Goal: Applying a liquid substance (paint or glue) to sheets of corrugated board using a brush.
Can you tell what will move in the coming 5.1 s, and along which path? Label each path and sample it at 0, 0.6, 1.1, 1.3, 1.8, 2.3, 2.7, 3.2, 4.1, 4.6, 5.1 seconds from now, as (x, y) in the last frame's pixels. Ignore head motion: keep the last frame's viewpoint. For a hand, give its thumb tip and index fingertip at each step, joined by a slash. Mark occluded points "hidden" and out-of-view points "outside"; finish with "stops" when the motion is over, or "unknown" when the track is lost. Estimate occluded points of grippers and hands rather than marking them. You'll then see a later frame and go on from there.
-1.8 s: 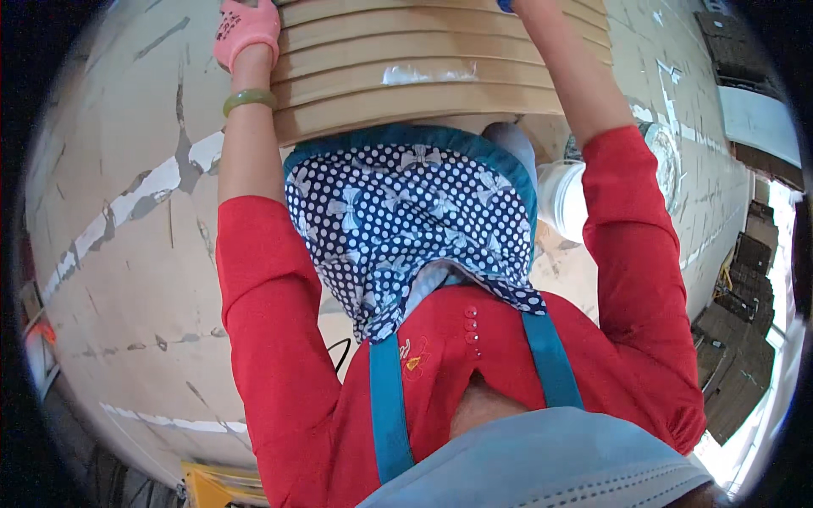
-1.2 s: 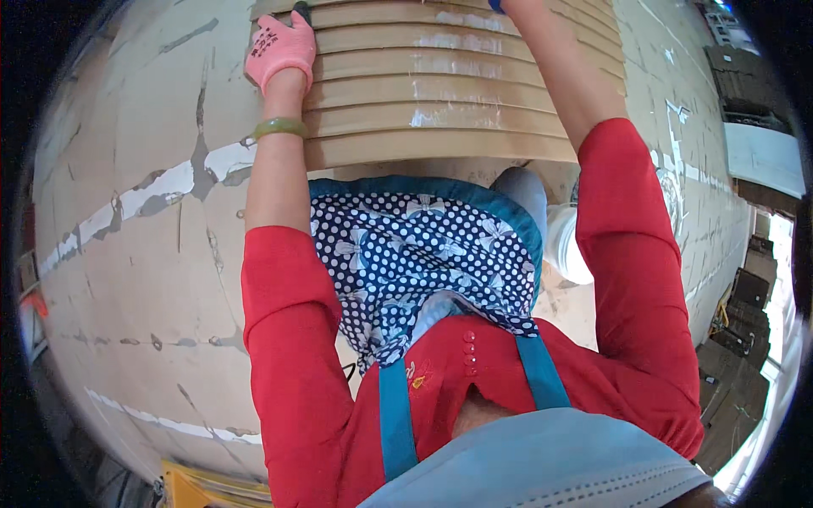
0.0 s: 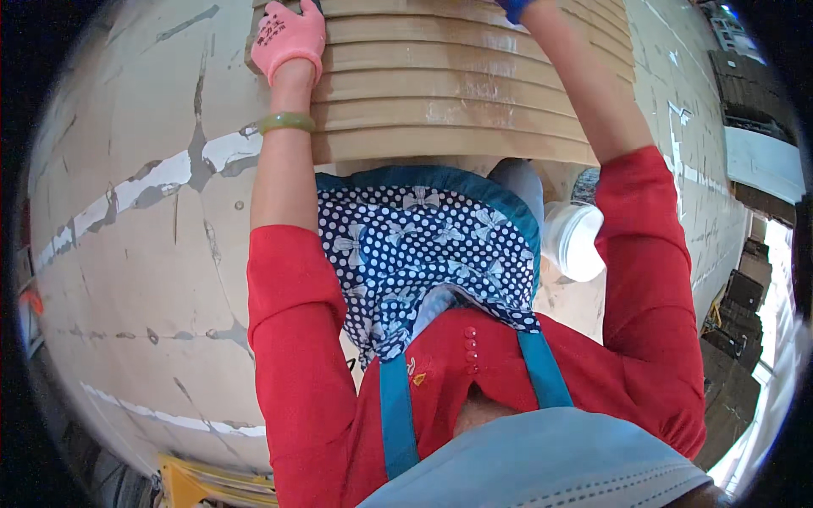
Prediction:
wide brush with wooden handle: hidden hidden hidden (446, 159) (505, 83) outside (463, 18) (516, 65) (444, 53) (419, 76) (440, 167)
left hand: (300, 3)/(269, 16) outside/(272, 10) outside/(267, 12) (291, 5)/(262, 19) (282, 10)/(253, 26) (281, 11)/(251, 25) (288, 12)/(260, 27) (283, 12)/(253, 26) (302, 10)/(270, 20) (292, 11)/(259, 16) (298, 11)/(261, 17)
right hand: outside outside (424, 36)/(445, 44) (444, 126)/(450, 114) (500, 40)/(505, 41) outside outside (502, 40)/(508, 39) (447, 41)/(455, 44) (422, 73)/(433, 76) (440, 147)/(443, 142)

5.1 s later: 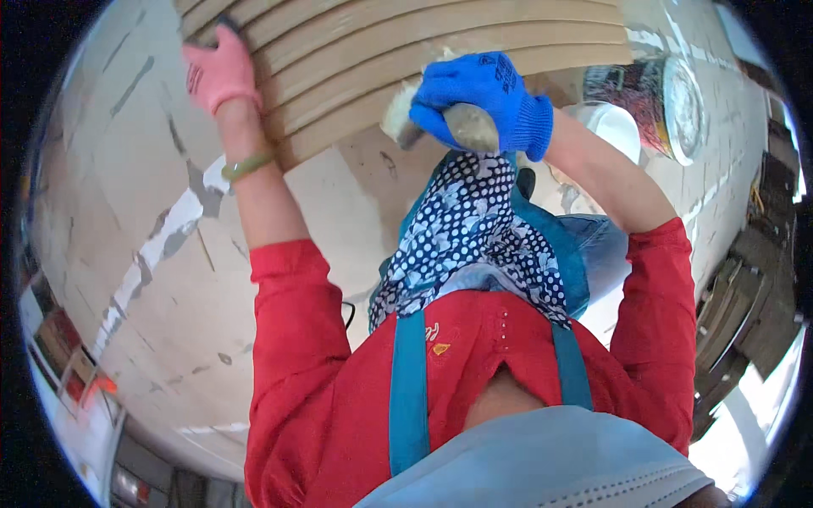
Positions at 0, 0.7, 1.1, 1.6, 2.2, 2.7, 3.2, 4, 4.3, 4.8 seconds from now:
wide brush with wooden handle: (432, 121) (577, 44) outside (577, 29) outside outside (547, 21) (540, 106) (511, 108) (537, 38)
left hand: (220, 24)/(189, 47) (202, 42)/(174, 64) (196, 46)/(171, 66) (201, 40)/(176, 61) (202, 42)/(174, 63) (188, 54)/(165, 74) (196, 41)/(169, 63) (193, 44)/(163, 69) (202, 37)/(173, 61) (207, 34)/(178, 58)
right hand: (424, 100)/(426, 93) (585, 11)/(579, 18) outside (605, 30)/(597, 12) outside outside outside (544, 99)/(538, 100) (498, 116)/(500, 119) (529, 55)/(530, 49)

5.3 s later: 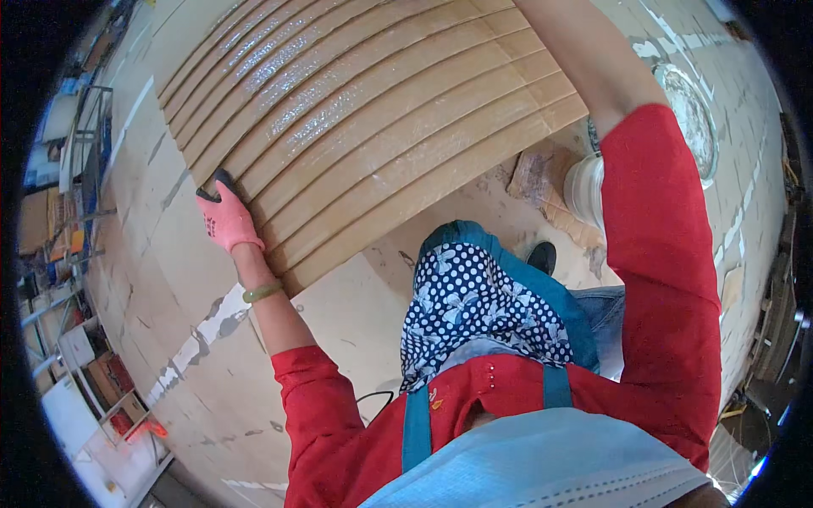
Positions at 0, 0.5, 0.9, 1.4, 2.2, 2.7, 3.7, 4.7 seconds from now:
wide brush with wooden handle: (498, 147) (537, 153) (542, 128) (461, 185) (355, 178) (323, 36) (334, 213) (569, 176)
left hand: (216, 180)/(200, 195) (212, 185)/(201, 200) (208, 187)/(194, 201) (210, 184)/(196, 197) (215, 188)/(198, 204) (218, 189)/(199, 206) (209, 180)/(196, 196) (201, 192)/(188, 203)
right hand: outside (539, 126)/(529, 130) (555, 112)/(544, 105) (452, 192)/(444, 196) (334, 138)/(339, 135) outside (336, 224)/(344, 213) (582, 177)/(577, 174)

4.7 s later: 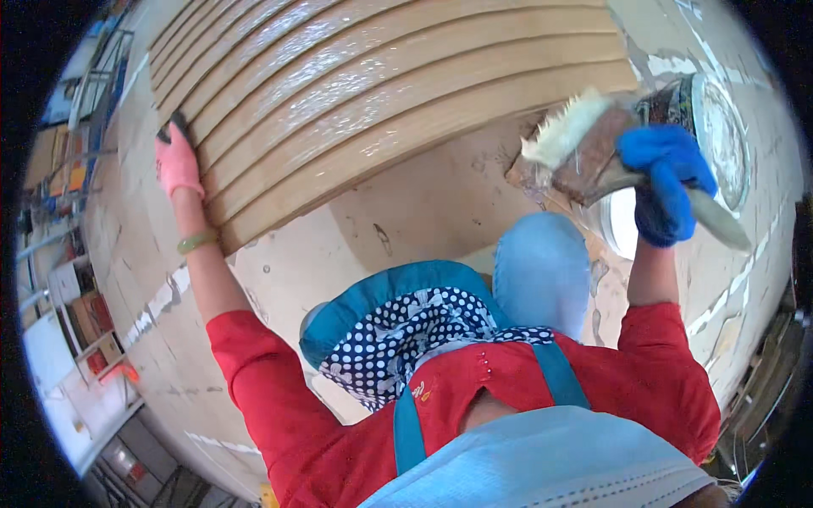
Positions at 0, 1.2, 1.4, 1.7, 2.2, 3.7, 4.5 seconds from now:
wide brush with wooden handle: (607, 159) (546, 170) stops
fanned stack of corrugated cardboard sheets: (356, 70) (357, 73) (343, 82) (371, 84) (363, 106) (376, 89) (378, 86)
left hand: (176, 120)/(166, 132) (198, 229)/(196, 213) (186, 232)/(192, 215) (194, 213)/(204, 200) (178, 226)/(191, 202) (174, 210)/(175, 216) (199, 189)/(190, 174)
right hand: (625, 164)/(619, 157) (655, 94)/(648, 75) (620, 57)/(618, 46) (612, 70)/(612, 51) (628, 25)/(610, 14) (612, 17)/(611, 32) (611, 23)/(606, 3)

